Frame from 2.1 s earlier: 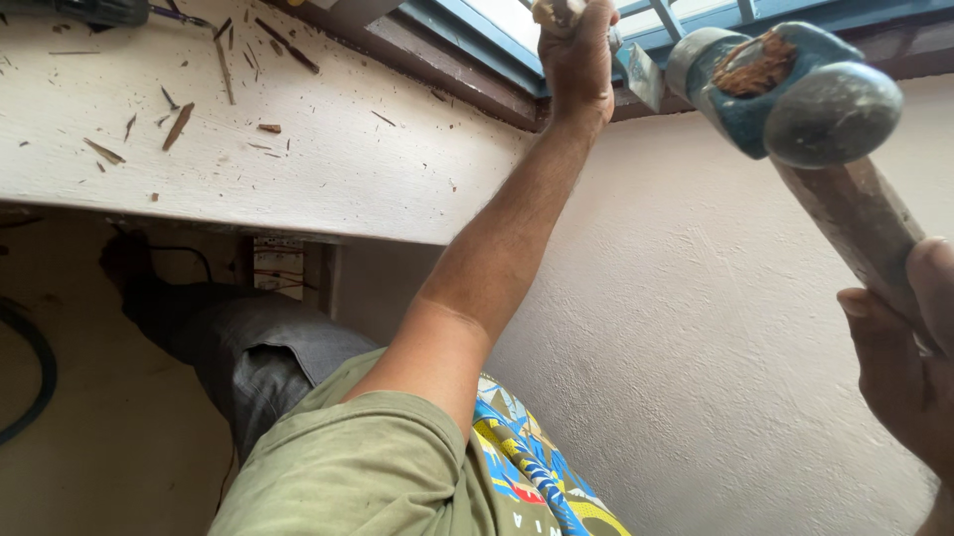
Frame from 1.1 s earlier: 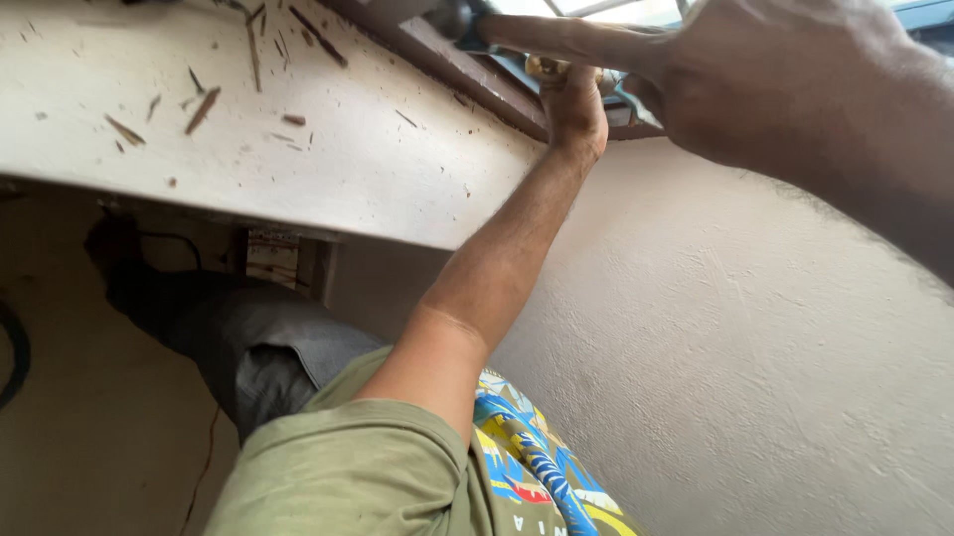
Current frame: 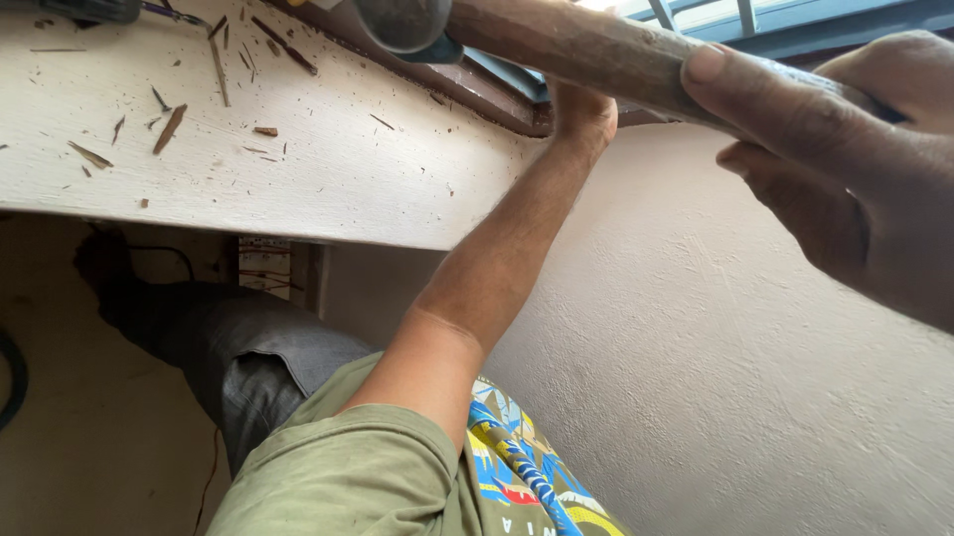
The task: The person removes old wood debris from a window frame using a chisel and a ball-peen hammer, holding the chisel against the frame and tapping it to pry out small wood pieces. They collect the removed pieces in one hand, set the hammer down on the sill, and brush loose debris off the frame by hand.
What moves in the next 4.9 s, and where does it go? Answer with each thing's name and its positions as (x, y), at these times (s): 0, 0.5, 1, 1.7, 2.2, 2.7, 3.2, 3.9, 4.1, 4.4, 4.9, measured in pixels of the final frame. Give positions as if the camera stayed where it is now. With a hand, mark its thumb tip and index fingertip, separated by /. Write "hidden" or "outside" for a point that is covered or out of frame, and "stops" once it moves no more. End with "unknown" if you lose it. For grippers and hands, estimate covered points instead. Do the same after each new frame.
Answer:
wide chisel with wooden handle: hidden (622, 33) (628, 33) (506, 73) (540, 84) (572, 95) (597, 88) (637, 77) (623, 71) (550, 86) (549, 96)
ball-peen hammer: (626, 63) (709, 33) (749, 28) (703, 125) (651, 99) (509, 55) (659, 121) (546, 380) (493, 383) (461, 389) (470, 401)
left hand: (609, 19)/(596, 10) (678, 9)/outside outside (582, 18)/(564, 14) (555, 19)/(551, 11) (570, 55)/(553, 47) (570, 31)/(563, 29) (639, 40)/(615, 37) (612, 25)/(591, 22) (525, 28)/(516, 44) (515, 48)/(507, 63)
right hand: (704, 186)/(674, 74) (777, 128)/(745, 44) (833, 136)/(809, 30) (787, 250)/(765, 163) (739, 226)/(676, 153) (601, 123)/(521, 33) (713, 229)/(727, 137) (528, 418)/(559, 392) (476, 422)/(506, 395) (448, 427)/(476, 399) (456, 446)/(484, 408)

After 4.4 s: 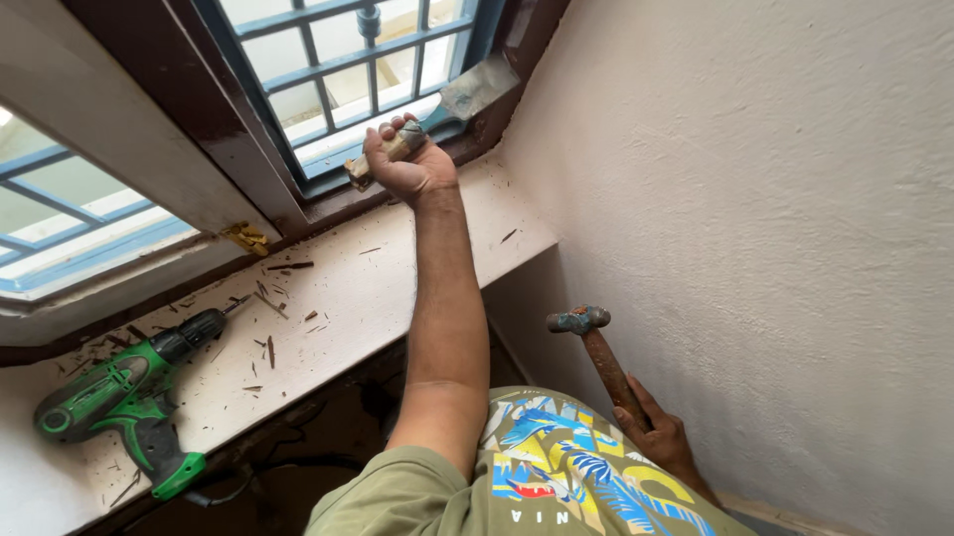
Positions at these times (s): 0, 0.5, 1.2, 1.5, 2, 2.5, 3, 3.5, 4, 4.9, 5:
wide chisel with wooden handle: (422, 127) (435, 127) (487, 281) (513, 353) (497, 308) (531, 172) (537, 161) (542, 167) (547, 174) (553, 189) (554, 188)
ball-peen hammer: (608, 372) (629, 378) (555, 360) (528, 391) (526, 416) (507, 448) (505, 445) (511, 451) (512, 447) (526, 449) (526, 448)
left hand: (363, 123)/(372, 133) (377, 134)/(386, 143) (515, 269)/(502, 259) (530, 390)/(552, 356) (515, 365)/(542, 362) (563, 229)/(575, 219) (577, 211)/(590, 202) unknown
right hand: (615, 413)/(631, 374) (637, 427)/(650, 378) (558, 387)/(565, 376) (528, 415)/(536, 399) (509, 427)/(517, 432) (488, 444)/(489, 453) (485, 443)/(486, 453) (489, 449)/(491, 459) (490, 449)/(492, 460) (504, 448)/(512, 449) (503, 448)/(512, 449)

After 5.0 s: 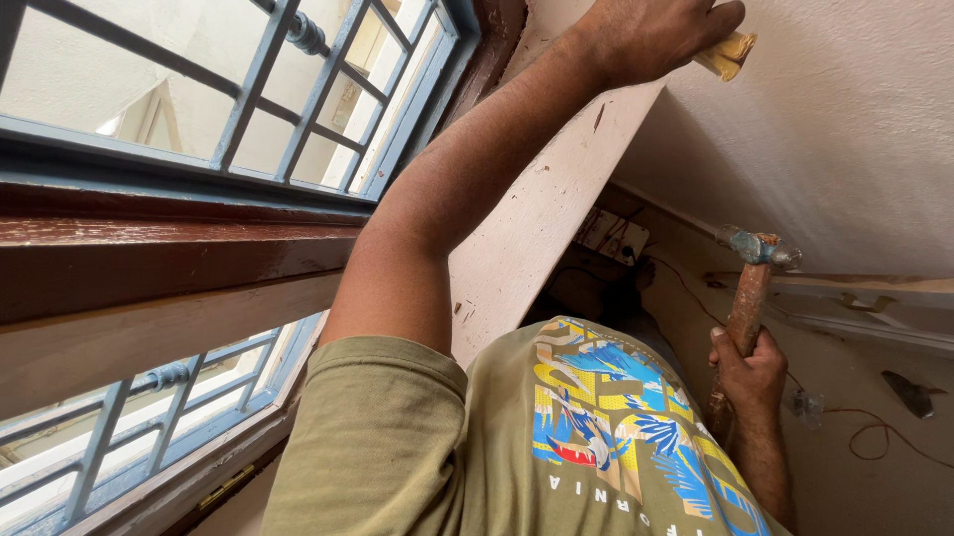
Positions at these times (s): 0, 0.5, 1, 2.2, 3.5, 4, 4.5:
wide chisel with wooden handle: (641, 21) (658, 24) (648, 26) (611, 3) (602, 24) (610, 18) (627, 15)
ball-peen hammer: (744, 320) (750, 314) (813, 270) (717, 199) (784, 259) (787, 263) (791, 265)
left hand: (711, 28)/(719, 8) (723, 18)/(720, 13) (713, 30)/(711, 17) (705, 37)/(714, 13) (688, 56)/(697, 37) (692, 45)/(706, 27) (711, 29)/(714, 13)
right hand: (715, 330)/(726, 326) (723, 324)/(733, 320) (817, 270)/(780, 260) (736, 210)/(700, 209) (790, 255)/(751, 250) (792, 261)/(755, 255) (796, 265)/(756, 258)

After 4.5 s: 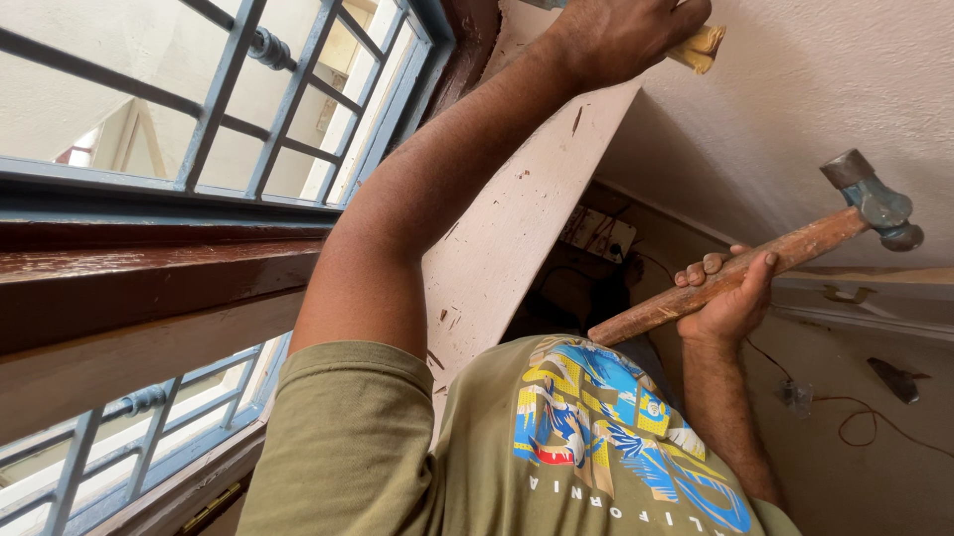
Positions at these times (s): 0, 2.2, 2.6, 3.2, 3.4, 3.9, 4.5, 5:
wide chisel with wooden handle: (599, 13) (595, 14) (598, 48) (589, 18) (589, 14) (582, 27) (582, 18) (600, 32)
ball-peen hammer: (772, 258) (764, 233) (730, 221) (786, 248) (797, 254) (717, 231) (685, 234) (803, 270)
left hand: (682, 24)/(684, 9) (679, 34)/(688, 8) (699, 96)/(689, 78) (680, 62)/(682, 42) (683, 64)/(685, 43) (669, 66)/(666, 54) (671, 71)/(662, 52) (689, 90)/(678, 73)
right hand: (777, 257)/(738, 252) (763, 217)/(718, 205) (720, 227)/(689, 219) (782, 247)/(742, 234) (801, 259)/(759, 241) (729, 231)/(687, 230) (679, 235)/(650, 231) (842, 269)/(790, 252)

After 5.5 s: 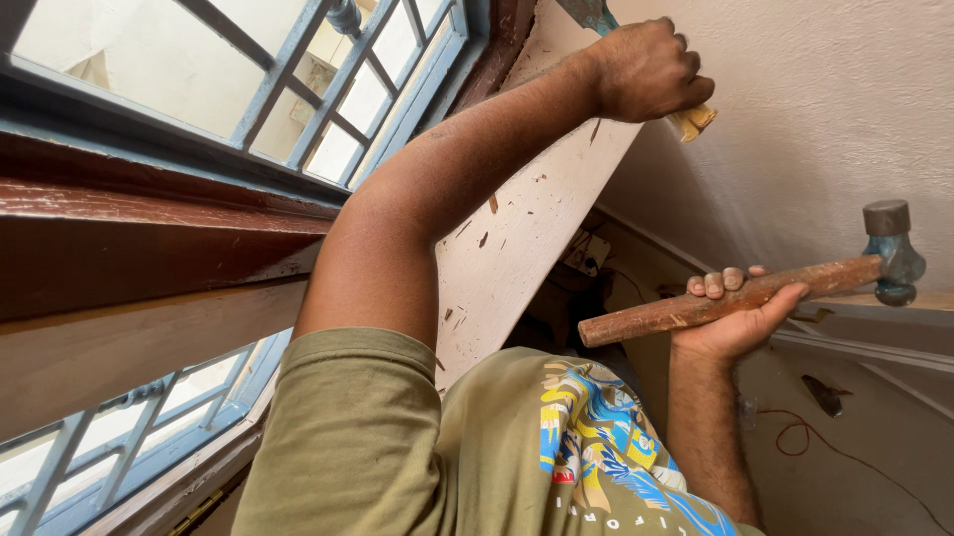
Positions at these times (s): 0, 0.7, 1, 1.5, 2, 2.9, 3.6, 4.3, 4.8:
wide chisel with wooden handle: (611, 30) (631, 35) (612, 36) (610, 42) (618, 32) (607, 23) (613, 30) (603, 37) (598, 31)
ball-peen hammer: (772, 289) (775, 295) (759, 307) (753, 324) (752, 317) (681, 249) (757, 306) (759, 318) (638, 253)
left hand: (685, 100)/(681, 81) (717, 104)/(715, 87) (692, 104)/(692, 83) (685, 108)/(686, 86) (693, 98)/(699, 77) (692, 94)/(703, 68) (695, 92)/(701, 75) (685, 102)/(679, 83) (670, 113)/(679, 87)
right hand: (813, 293)/(759, 274) (795, 295)/(745, 280) (786, 308)/(737, 292) (783, 330)/(734, 310) (787, 326)/(730, 311) (679, 250)/(647, 243) (785, 309)/(738, 288) (787, 323)/(741, 302) (638, 254)/(611, 249)

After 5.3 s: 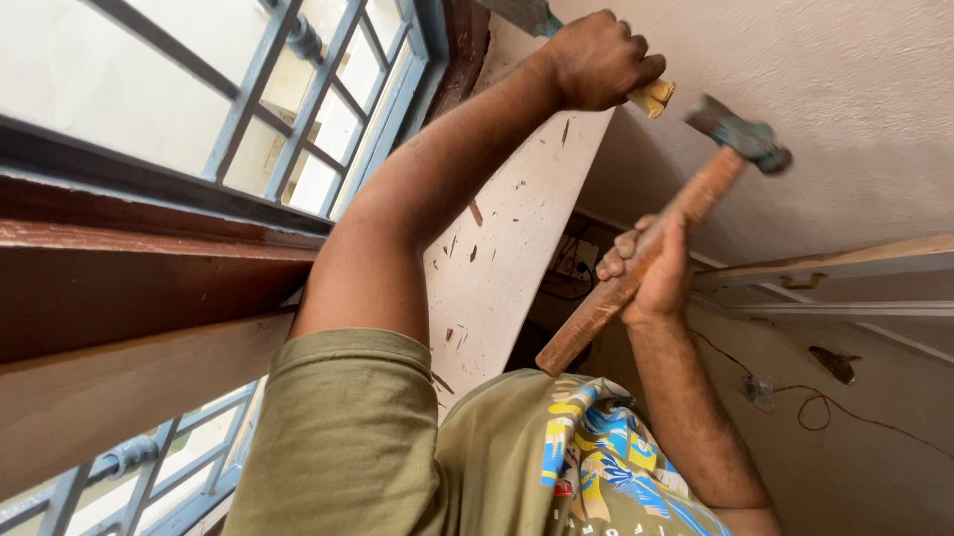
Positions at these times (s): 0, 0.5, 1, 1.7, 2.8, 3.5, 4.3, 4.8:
wide chisel with wooden handle: (553, 28) (563, 26) (567, 29) (581, 13) (577, 17) (574, 8) outside outside
ball-peen hammer: (666, 228) (674, 234) (646, 234) (732, 257) (803, 263) (720, 243) (658, 213) (684, 200)
left hand: (640, 80)/(645, 63) (652, 62)/(654, 47) (651, 64)/(651, 52) (668, 57)/(669, 42) (664, 68)/(665, 53) (671, 61)/(672, 41) (662, 63)/(664, 30) (667, 38)/(665, 15)
right hand: (687, 221)/(648, 229) (697, 217)/(659, 226) (652, 227)/(622, 238) (760, 253)/(710, 249) (840, 266)/(779, 258) (739, 231)/(696, 234) (677, 207)/(642, 220) (697, 186)/(659, 199)

